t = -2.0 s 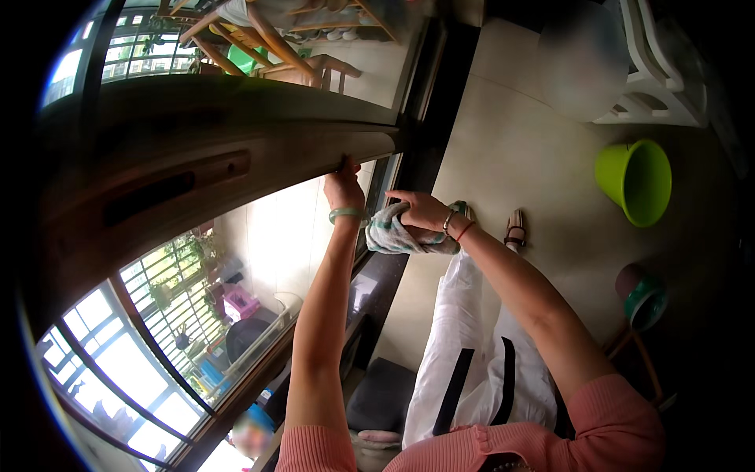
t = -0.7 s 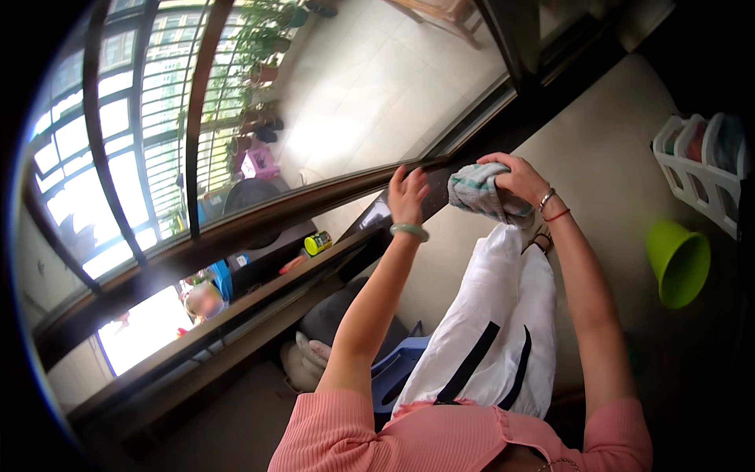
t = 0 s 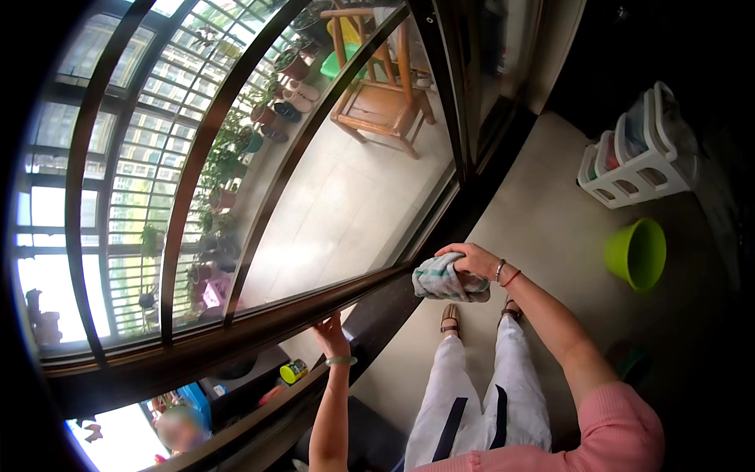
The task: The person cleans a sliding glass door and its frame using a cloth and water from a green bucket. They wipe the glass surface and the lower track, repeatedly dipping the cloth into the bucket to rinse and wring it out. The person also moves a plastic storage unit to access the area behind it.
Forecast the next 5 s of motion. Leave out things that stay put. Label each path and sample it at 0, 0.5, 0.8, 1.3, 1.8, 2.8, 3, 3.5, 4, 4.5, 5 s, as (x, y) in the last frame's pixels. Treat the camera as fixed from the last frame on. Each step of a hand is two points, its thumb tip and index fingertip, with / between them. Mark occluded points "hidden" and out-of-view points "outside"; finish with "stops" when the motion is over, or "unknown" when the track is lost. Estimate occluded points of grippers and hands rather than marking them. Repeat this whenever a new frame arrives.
white cloth with green stripes: (444, 280) (435, 284) (435, 285) (436, 282) (445, 276) (444, 272) (448, 275) (446, 275) (446, 264) (440, 270) (450, 277)
sliding glass door panel with horizontal bars: (271, 171) (312, 113) (323, 98) (329, 89) (326, 70) (331, 53) (325, 48) (331, 83) (353, 94) (369, 84) (344, 90)
left hand: (335, 313)/(315, 308) (346, 295)/(345, 292) (353, 285)/(355, 287) (360, 266)/(357, 265) (363, 246)/(359, 244) (388, 190)/(376, 183) (388, 181)/(379, 173) (401, 160)/(386, 154) (414, 159)/(394, 147) (420, 153)/(410, 142) (395, 146)/(385, 141)
right hand: (453, 267)/(437, 258) (446, 273)/(430, 263) (448, 274)/(432, 262) (450, 275)/(434, 259) (459, 271)/(445, 251) (461, 266)/(448, 246) (464, 268)/(451, 249) (464, 269)/(456, 230) (468, 257)/(458, 214) (457, 263)/(448, 226) (468, 271)/(459, 235)

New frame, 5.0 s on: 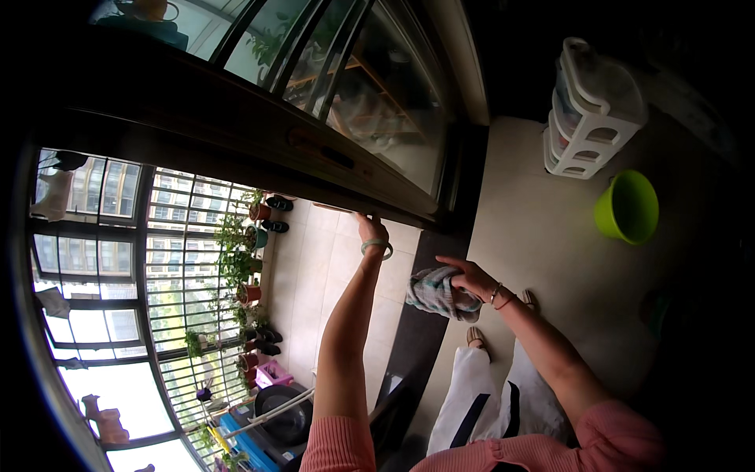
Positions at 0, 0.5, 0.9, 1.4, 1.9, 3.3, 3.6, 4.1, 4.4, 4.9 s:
white cloth with green stripes: (440, 293) (445, 294) (446, 291) (446, 291) (448, 290) (383, 229) (382, 235) (426, 256) (416, 260) (363, 279)
sliding glass door panel with recessed handle: (360, 83) (360, 83) (360, 83) (360, 83) (360, 83) (360, 83) (373, 141) (431, 213) (412, 227) (319, 232)
sliding glass door panel with horizontal bars: (319, 183) (317, 80) (317, 80) (317, 80) (317, 80) (317, 80) (317, 80) (309, 108) (299, 113) (278, 126)
left hand: (374, 209)/(365, 208) (367, 231)/(355, 227) (350, 215)/(371, 200) (341, 214)/(353, 193) (339, 222)/(352, 207) (348, 217)/(319, 191) (348, 221)/(318, 196) (345, 237)/(318, 210) (342, 239)/(316, 215) (324, 244)/(307, 213)
right hand: (451, 283)/(437, 259) (460, 284)/(445, 260) (466, 279)/(445, 258) (462, 279)/(445, 260) (465, 282)/(447, 261) (368, 198)/(375, 168) (373, 204)/(378, 183) (426, 231)/(426, 207) (423, 230)/(417, 208) (367, 253)/(367, 241)

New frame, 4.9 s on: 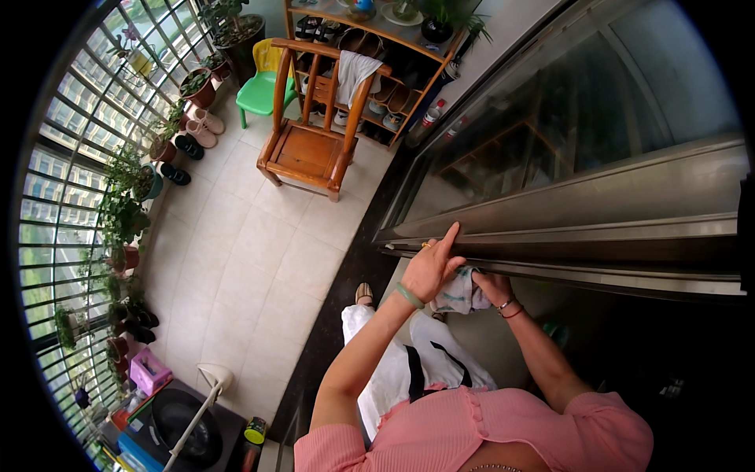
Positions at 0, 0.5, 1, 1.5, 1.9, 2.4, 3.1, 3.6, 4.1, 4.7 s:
white cloth with green stripes: (459, 293) (445, 303) (444, 299) (445, 293) (444, 295) (443, 305) (440, 295) (434, 284) (409, 259) (598, 252)
sliding glass door panel with recessed handle: (531, 262) (531, 252) (533, 234) (546, 228) (551, 226) (560, 223) stops
sliding glass door panel with horizontal bars: (519, 142) (517, 137) (512, 123) (518, 127) (520, 130) (503, 139) stops
left hand: (463, 260)/(457, 223) (455, 238)/(459, 211) (462, 219)/(465, 194) (461, 210)/(468, 187) (462, 212)/(469, 187) (428, 282)/(423, 264) (409, 264)/(447, 268) (420, 282)/(406, 247) (407, 253)/(414, 229) (559, 271)/(613, 262)
right hand: (472, 270)/(471, 259) (463, 287)/(461, 275) (462, 285)/(460, 276) (465, 281)/(463, 268) (466, 280)/(463, 276) (468, 292)/(460, 286) (470, 284)/(457, 280) (469, 295)/(473, 280) (454, 306)/(466, 296) (521, 293)/(555, 275)

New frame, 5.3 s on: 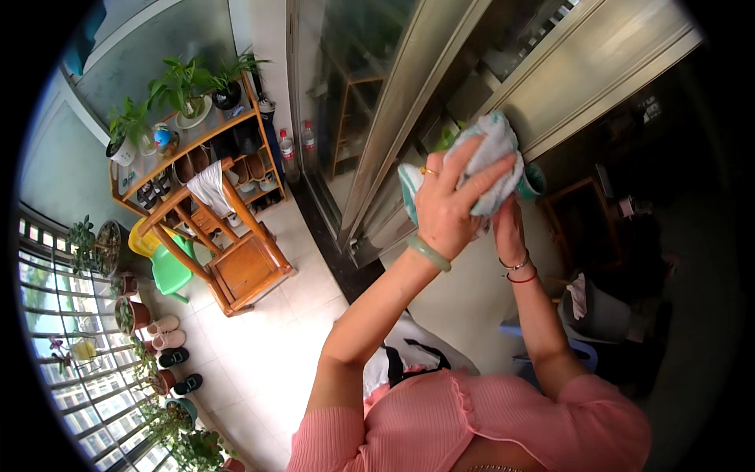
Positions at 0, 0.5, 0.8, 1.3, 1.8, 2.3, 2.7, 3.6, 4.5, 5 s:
white cloth with green stripes: (481, 165) (398, 247) (465, 192) (377, 278) (382, 158) (361, 275) (444, 192) (411, 271) (399, 269) (390, 259)
sliding glass door panel with recessed handle: (490, 83) (490, 83) (490, 83) (490, 83) (490, 83) (490, 83) (490, 83) (490, 83) (398, 79) (363, 82)
left hand: (482, 196)/(506, 164) (396, 245)/(396, 229) (465, 215)/(477, 189) (373, 270)/(369, 267) (380, 177)/(386, 150) (361, 268)/(354, 261) (447, 214)/(450, 183) (415, 270)/(413, 254) (397, 228)/(381, 214) (385, 217)/(368, 198)
right hand: (506, 194)/(488, 171) (523, 195)/(476, 174) (509, 195)/(471, 182) (502, 195)/(459, 178) (504, 202)/(468, 180) (502, 202)/(465, 180) (510, 196)/(479, 173) (498, 203)/(468, 175) (416, 205)/(418, 207) (408, 186)/(410, 187)

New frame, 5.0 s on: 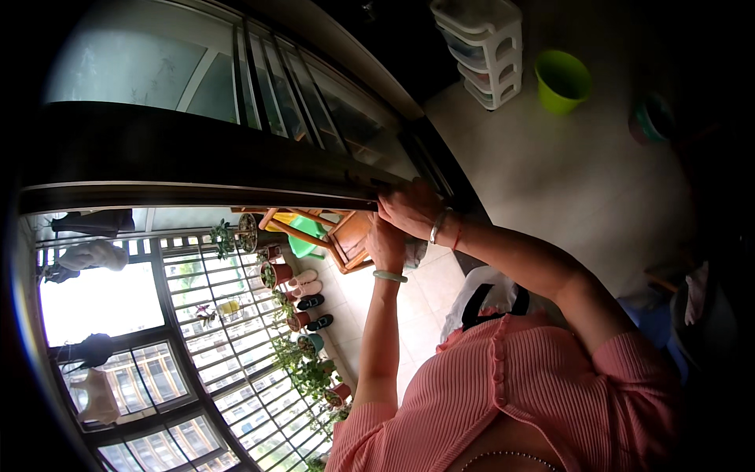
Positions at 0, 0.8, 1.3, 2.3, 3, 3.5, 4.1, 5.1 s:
white cloth with green stripes: (413, 251) (409, 245) (401, 241) (585, 75) (559, 81) (553, 101) (559, 82) (552, 98)
sliding glass door panel with recessed handle: (313, 124) (321, 120) (327, 135) (514, 59) stops
left hand: (397, 218)/(380, 202) (386, 203)/(380, 205) (362, 217)/(361, 223) (565, 66)/(567, 71) (556, 94)/(545, 97) (552, 104)/(541, 98) (552, 85)/(559, 89) (541, 89)/(541, 96)
right hand: (381, 204)/(388, 202) (383, 202)/(391, 192) (523, 180)/(530, 178) (595, 61)/(591, 63) (580, 93)/(575, 89) (557, 104)/(552, 100) (561, 89)/(557, 82) (558, 100)/(559, 102)

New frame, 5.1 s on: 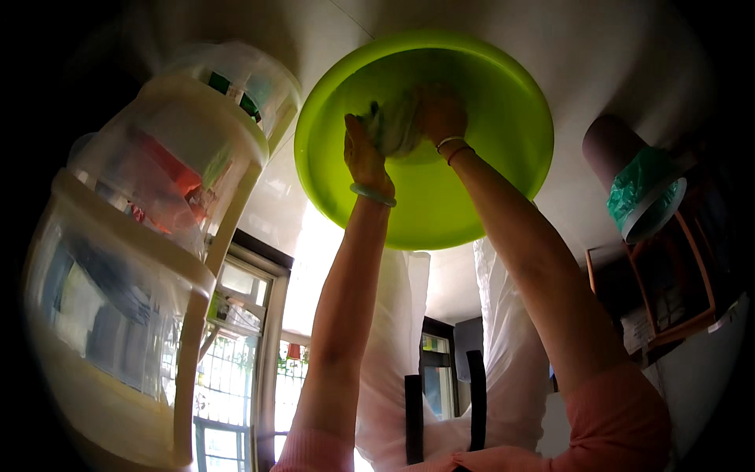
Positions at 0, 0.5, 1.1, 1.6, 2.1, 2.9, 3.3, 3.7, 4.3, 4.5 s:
white cloth with green stripes: (393, 125) (387, 128) (417, 159) (396, 152) (411, 126) (397, 160) (403, 142) (399, 112) (415, 189) (438, 195)
left hand: (355, 121)/(361, 114) (354, 103)/(392, 90) (370, 126)/(413, 118) (357, 127)/(371, 128) (397, 105)/(392, 96) (362, 118)/(392, 117) (376, 117)/(375, 120) (394, 132)/(371, 117) (378, 163)/(399, 154) (391, 168)/(447, 159)
right hand: (419, 95)/(421, 90) (396, 139)/(390, 123) (369, 201)/(383, 184) (406, 118)/(407, 117) (414, 108)/(413, 100) (378, 180)/(386, 158) (407, 113)/(418, 109) (414, 102)/(423, 95) (458, 206)/(468, 167) (468, 139)/(460, 118)

